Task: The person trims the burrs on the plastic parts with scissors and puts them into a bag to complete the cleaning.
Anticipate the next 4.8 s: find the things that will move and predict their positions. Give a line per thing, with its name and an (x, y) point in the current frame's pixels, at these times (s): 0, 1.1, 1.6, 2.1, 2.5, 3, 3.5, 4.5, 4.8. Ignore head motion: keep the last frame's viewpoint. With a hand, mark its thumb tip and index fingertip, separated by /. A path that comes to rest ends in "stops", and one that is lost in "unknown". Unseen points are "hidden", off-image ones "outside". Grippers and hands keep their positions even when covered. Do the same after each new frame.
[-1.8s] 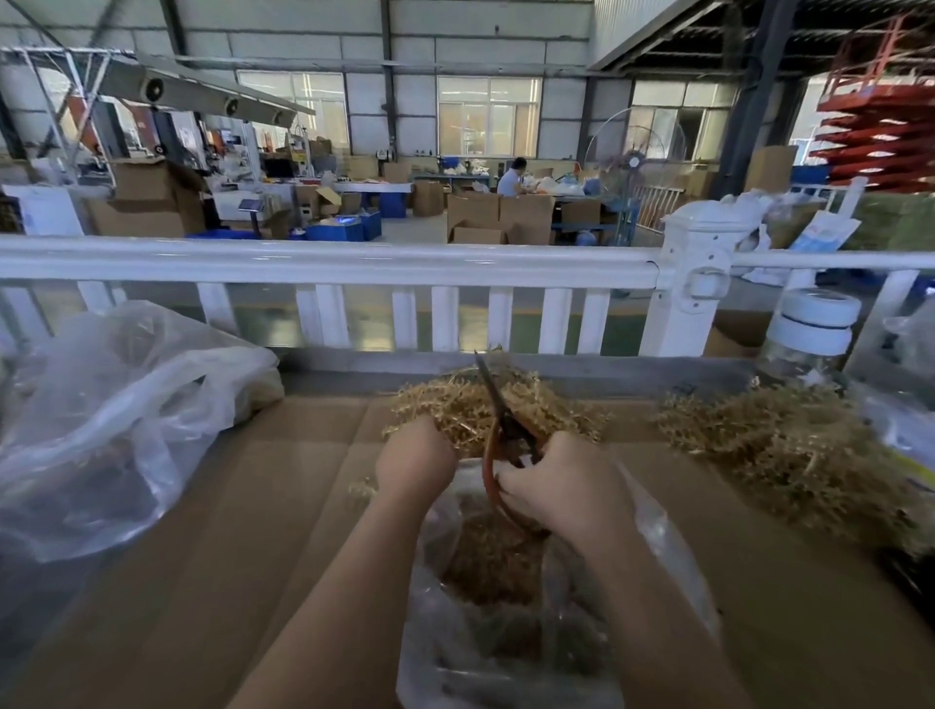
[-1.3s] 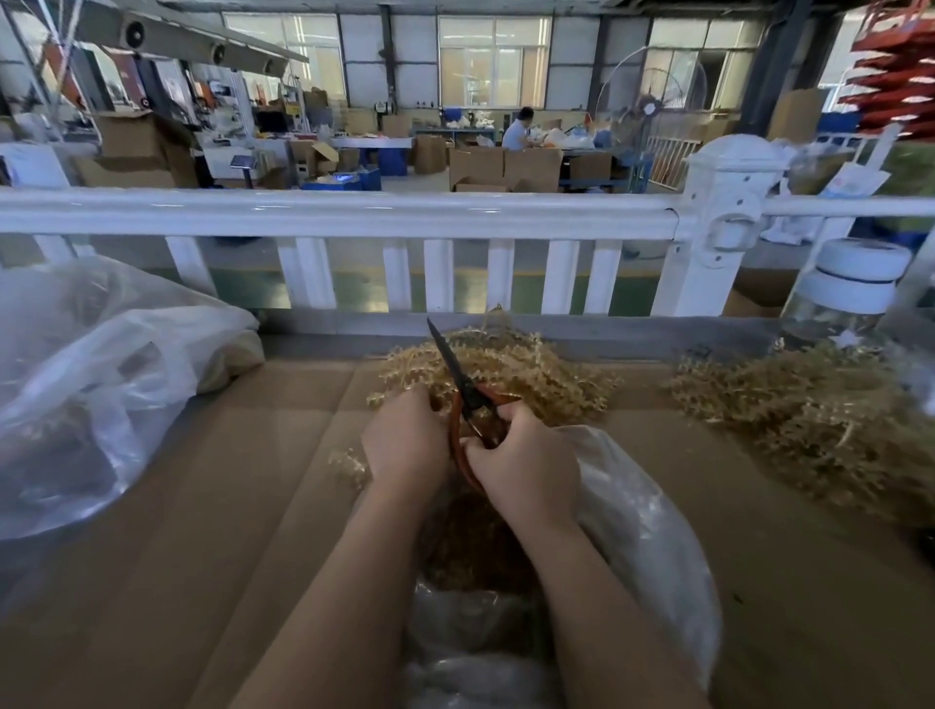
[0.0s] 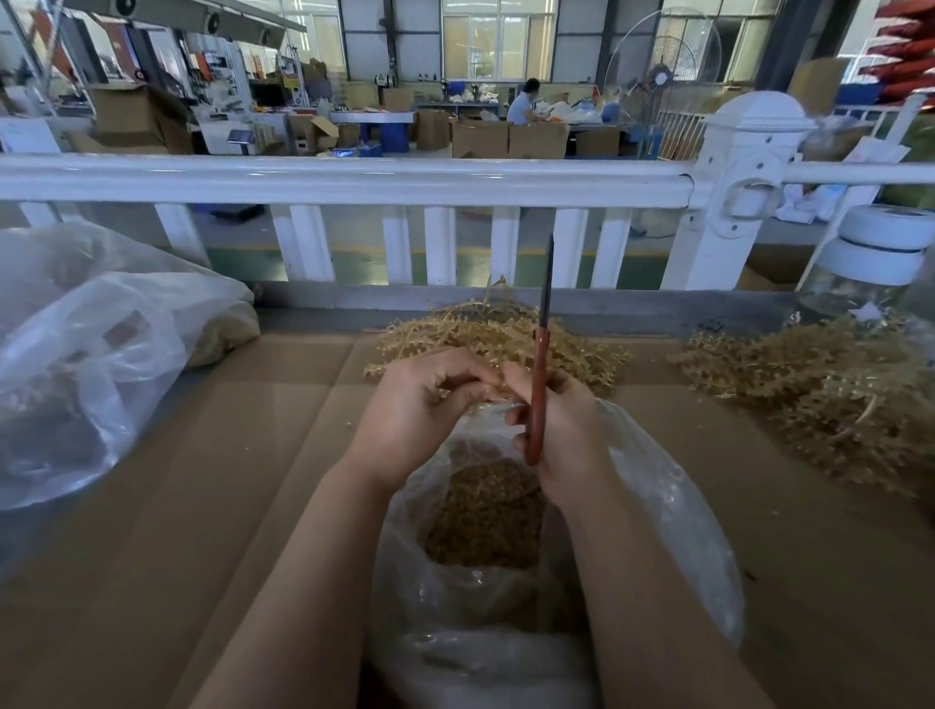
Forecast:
red-handled scissors: (542, 339) (538, 329) (536, 332) (550, 332) (552, 332) (527, 333) (548, 325) (510, 343) (492, 371)
golden plastic sprig: (497, 390) (475, 372) (475, 389) (467, 370) (453, 362) (435, 348) (448, 376) (400, 346) (379, 345)
left hand: (487, 387)/(495, 383) (500, 406)/(492, 387) (468, 372)/(478, 376) (486, 393)/(483, 394) (476, 388)/(475, 379) (455, 385)/(472, 368) (492, 404)/(495, 401) (451, 375)/(441, 369) (434, 361)/(425, 362)
right hand: (501, 364)/(510, 379) (496, 377)/(509, 368) (485, 389)/(506, 375) (487, 379)/(511, 373) (493, 373)/(512, 371) (475, 386)/(494, 378) (490, 372)/(513, 368) (467, 381)/(501, 379) (452, 409)/(496, 388)

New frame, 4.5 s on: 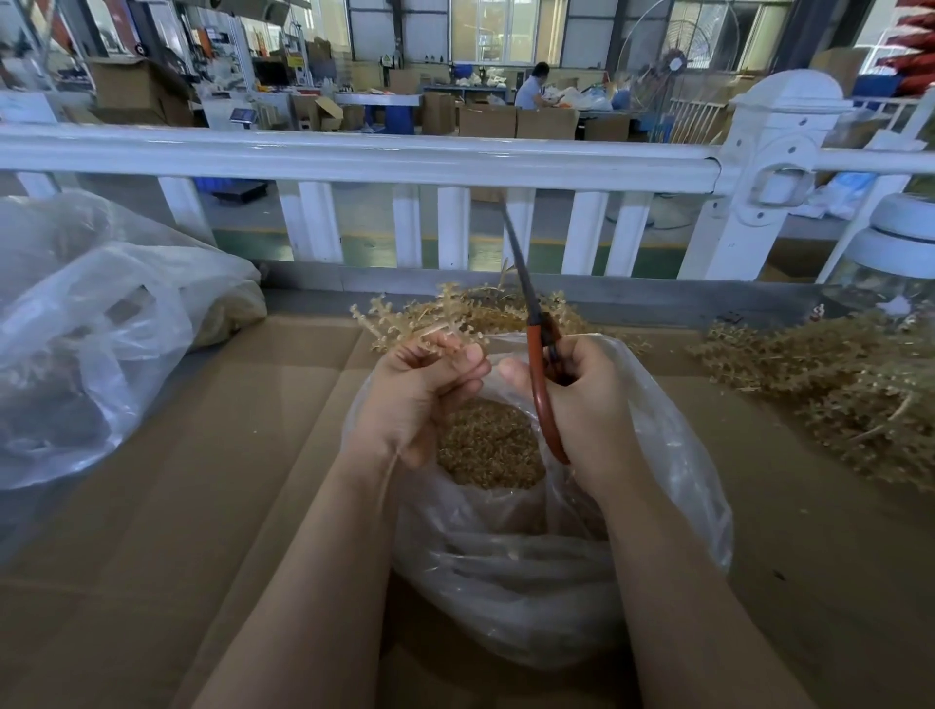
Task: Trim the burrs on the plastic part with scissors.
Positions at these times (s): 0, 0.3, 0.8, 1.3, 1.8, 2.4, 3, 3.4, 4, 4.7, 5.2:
red-handled scissors: (539, 325) (522, 353) (508, 374) (508, 373) (510, 375) (512, 375) (513, 374) (513, 374) (517, 374) (535, 341) (549, 329)
golden plastic sprig: (427, 325) (404, 323) (392, 322) (395, 323) (398, 323) (401, 323) (408, 324) (411, 325) (413, 325) (445, 336) (466, 341)
left hand: (479, 356)/(469, 350) (461, 341)/(452, 341) (448, 349)/(439, 354) (455, 348)/(451, 344) (455, 348)/(455, 344) (454, 348)/(457, 349) (458, 354)/(457, 355) (464, 358)/(463, 357) (468, 355)/(462, 356) (489, 368)/(487, 366) (502, 377)/(494, 376)
right hand: (494, 363)/(528, 362) (483, 391)/(522, 371) (472, 417)/(521, 388) (480, 413)/(530, 394) (478, 417)/(533, 404) (481, 417)/(534, 401) (485, 412)/(536, 398) (485, 412)/(533, 395) (488, 410)/(543, 401) (503, 367)/(521, 374) (512, 379)/(524, 365)

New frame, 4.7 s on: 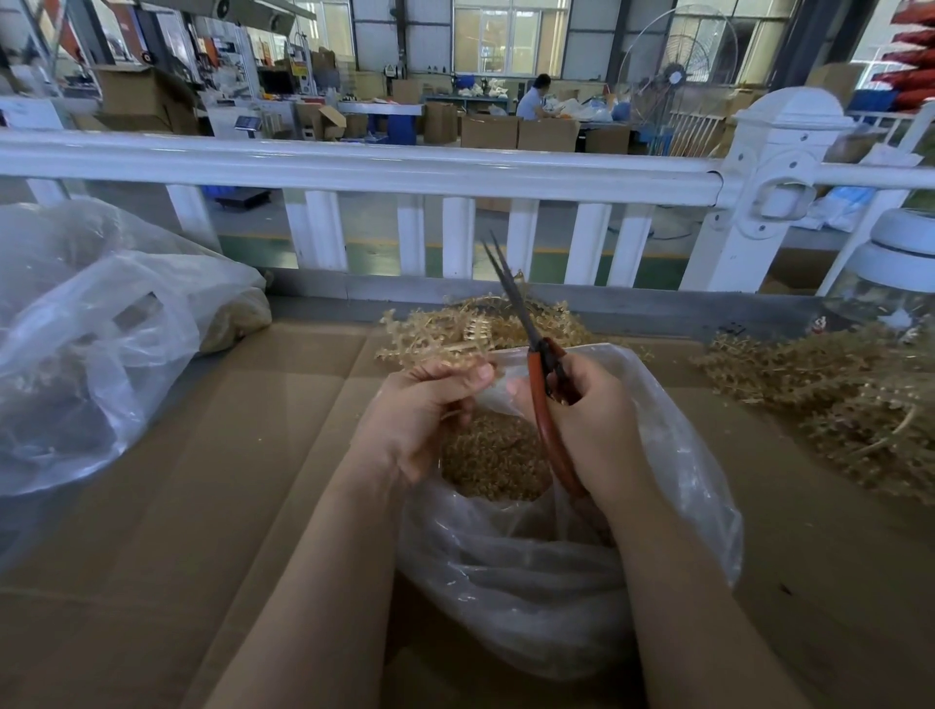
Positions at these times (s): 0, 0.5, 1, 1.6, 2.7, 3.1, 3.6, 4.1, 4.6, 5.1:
red-handled scissors: (539, 351) (553, 339) (586, 331) (589, 328) (520, 375) (516, 384) (519, 384) stops
golden plastic sprig: (450, 345) (471, 350) (490, 366) (505, 352) (443, 335) (443, 345) (446, 348) (448, 355) (459, 370) (465, 373)
left hand: (493, 378)/(492, 375) (507, 387)/(498, 386) (487, 344)/(485, 419) (528, 376)/(515, 377) (462, 347)/(478, 349) (458, 357)/(472, 350) (459, 358)/(463, 364) (457, 354)/(471, 350) (466, 360)/(479, 351) (478, 365)/(482, 367)
right hand: (507, 376)/(525, 383) (515, 389)/(528, 375) (548, 370)/(562, 364) (546, 368)/(563, 358) (483, 410)/(529, 389) (482, 419)/(524, 392) (486, 416)/(540, 409) (491, 413)/(532, 394) (491, 414)/(539, 405) (493, 413)/(538, 398)

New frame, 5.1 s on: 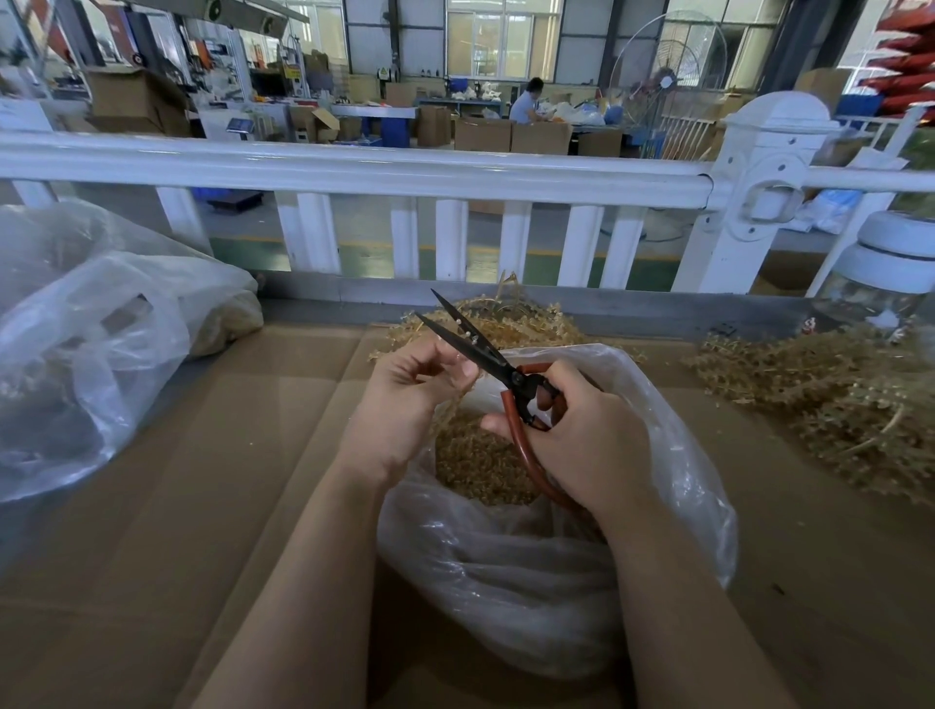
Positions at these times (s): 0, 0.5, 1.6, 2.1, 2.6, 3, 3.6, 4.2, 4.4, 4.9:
red-handled scissors: (519, 383) (517, 384) (515, 382) (517, 381) (517, 380) (518, 381) (538, 359) (588, 336) stops
golden plastic sprig: (459, 376) (462, 378) (474, 390) (478, 392) (478, 393) (478, 393) (478, 394) (509, 392) (509, 384) (502, 370)
left hand: (472, 368)/(476, 370) (463, 349)/(469, 358) (456, 348)/(474, 349) (460, 350)/(482, 349) (463, 353)/(480, 360) (461, 351)/(481, 357) (462, 351)/(476, 361) (520, 395)/(514, 391) (526, 418)/(515, 410) (509, 393)/(500, 389)
right hand: (487, 415)/(532, 400) (487, 419)/(538, 411) (482, 420)/(533, 413) (487, 418)/(529, 404) (484, 417)/(531, 406) (485, 418)/(533, 410) (507, 379)/(526, 389) (528, 373)/(546, 368) (528, 368)/(544, 367) (534, 361)/(549, 360)

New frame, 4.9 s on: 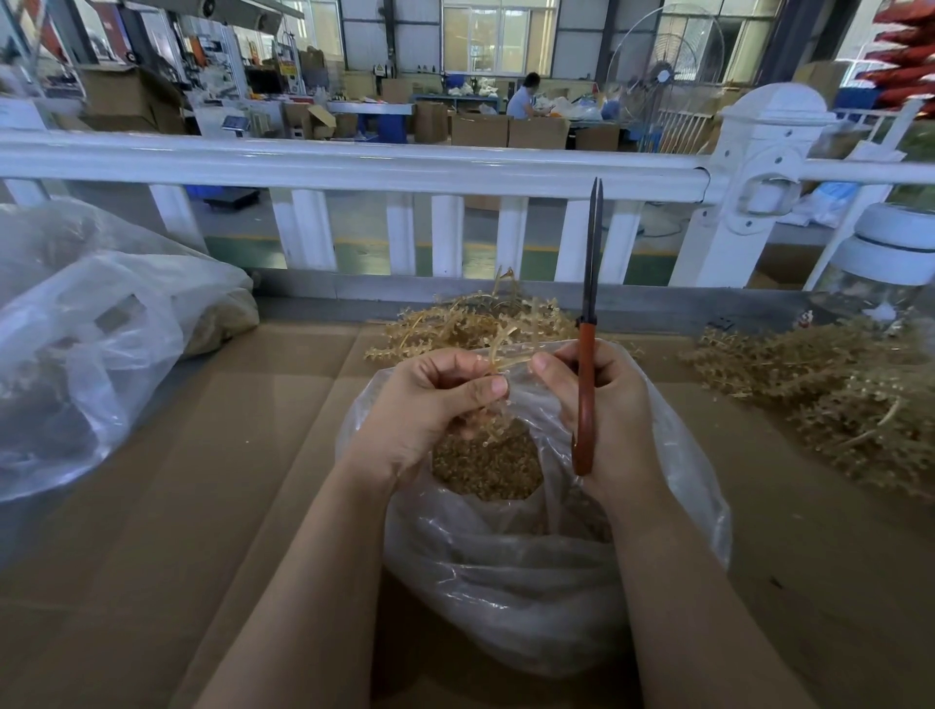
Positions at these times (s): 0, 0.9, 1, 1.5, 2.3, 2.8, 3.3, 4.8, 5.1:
red-handled scissors: (587, 326) (595, 323) (602, 322) (574, 327) (554, 335) (511, 368) (506, 376) (513, 374) (515, 374)
golden plastic sprig: (500, 365) (507, 367) (513, 359) (468, 321) (431, 316) (418, 306) (415, 309) (436, 317) (439, 317)
left hand: (506, 388)/(498, 385) (528, 407)/(469, 338) (527, 406)/(482, 346) (472, 337)/(466, 344) (439, 321)/(452, 328) (443, 331)/(437, 306) (445, 335)/(444, 312) (456, 352)/(462, 348) (442, 337)/(459, 339)
right hand: (531, 356)/(546, 355) (535, 364)/(560, 361) (541, 362)/(564, 360) (520, 366)/(534, 369) (504, 366)/(525, 374) (476, 402)/(507, 384) (469, 411)/(520, 393) (476, 404)/(536, 401) (480, 403)/(535, 396)

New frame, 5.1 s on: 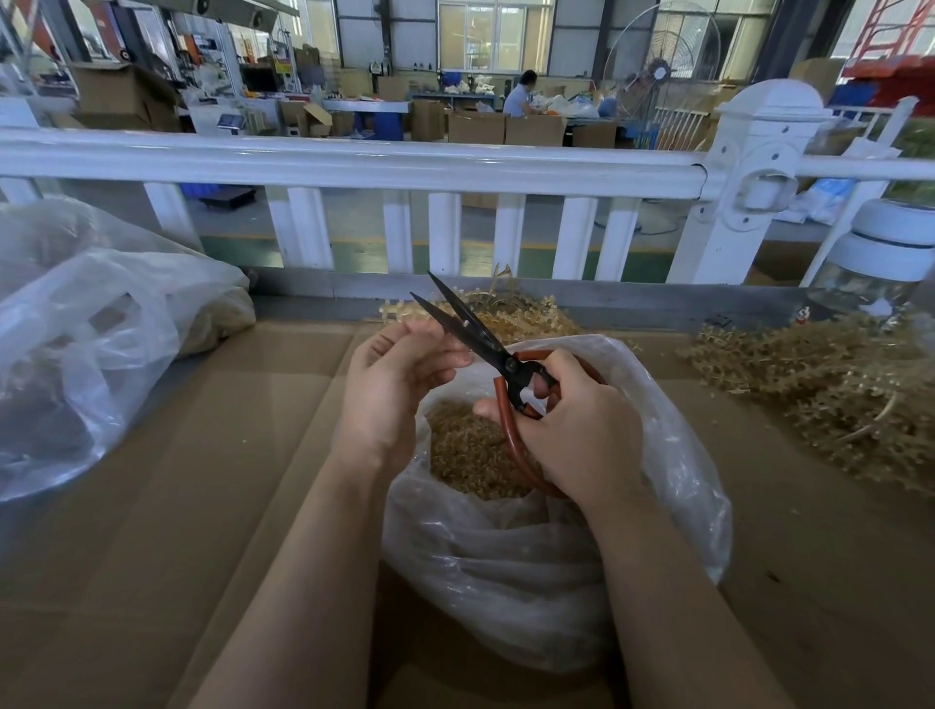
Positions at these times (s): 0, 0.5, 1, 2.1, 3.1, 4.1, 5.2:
golden plastic sprig: (435, 313) (447, 304) (445, 311) (441, 327) (449, 352) (458, 358) (467, 367)
left hand: (439, 333)/(455, 335) (440, 328)/(445, 339) (446, 331)/(463, 328) (430, 326)/(433, 334) (450, 337)/(459, 344) (448, 340)/(460, 336) (460, 343)/(475, 339)

